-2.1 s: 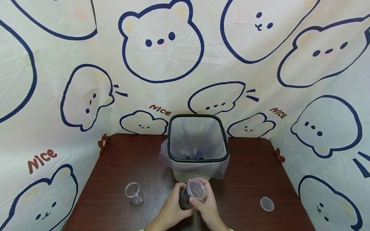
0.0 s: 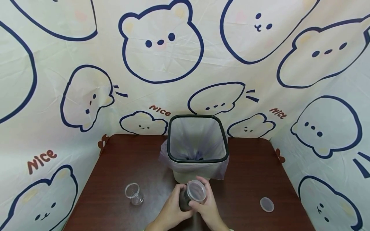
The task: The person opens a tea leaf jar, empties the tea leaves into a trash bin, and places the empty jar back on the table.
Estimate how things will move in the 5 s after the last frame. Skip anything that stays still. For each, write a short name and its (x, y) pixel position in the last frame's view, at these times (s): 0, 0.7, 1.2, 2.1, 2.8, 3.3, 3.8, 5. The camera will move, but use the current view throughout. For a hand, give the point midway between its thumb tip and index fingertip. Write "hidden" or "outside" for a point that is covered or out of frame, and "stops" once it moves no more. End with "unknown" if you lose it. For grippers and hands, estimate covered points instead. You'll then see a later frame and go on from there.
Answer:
translucent screw-on jar lid: (197, 191) (197, 189) (197, 190) (197, 190) (197, 191) (198, 190) (199, 188) (220, 184)
right hand: (189, 189) (190, 188) (191, 188) (191, 187) (189, 189) (190, 188) (191, 186) (213, 179)

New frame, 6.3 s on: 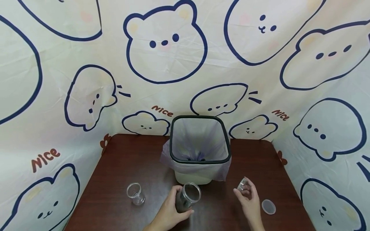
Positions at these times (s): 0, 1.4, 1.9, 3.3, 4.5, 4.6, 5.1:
clear jar of dark tea leaves: (187, 198) (188, 199) (187, 199) (184, 197) (179, 194) (178, 194) (175, 193)
translucent screw-on jar lid: (243, 186) (241, 199) (239, 201) stops
left hand: (185, 199) (186, 200) (185, 201) (184, 197) (179, 196) (179, 196) (176, 196)
right hand: (236, 183) (237, 199) (235, 202) (242, 186) (229, 162) (229, 160) (225, 158)

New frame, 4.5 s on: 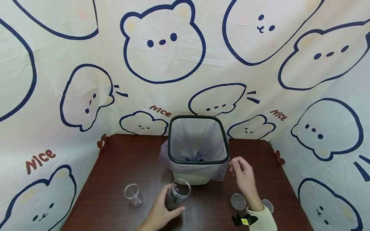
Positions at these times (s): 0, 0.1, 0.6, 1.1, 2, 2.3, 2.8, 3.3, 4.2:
clear jar of dark tea leaves: (177, 195) (177, 195) (173, 194) (167, 190) (153, 183) (150, 177) (147, 167) (146, 156) (152, 146)
left hand: (178, 197) (177, 197) (174, 197) (167, 191) (153, 185) (151, 178) (147, 169) (144, 159) (148, 148)

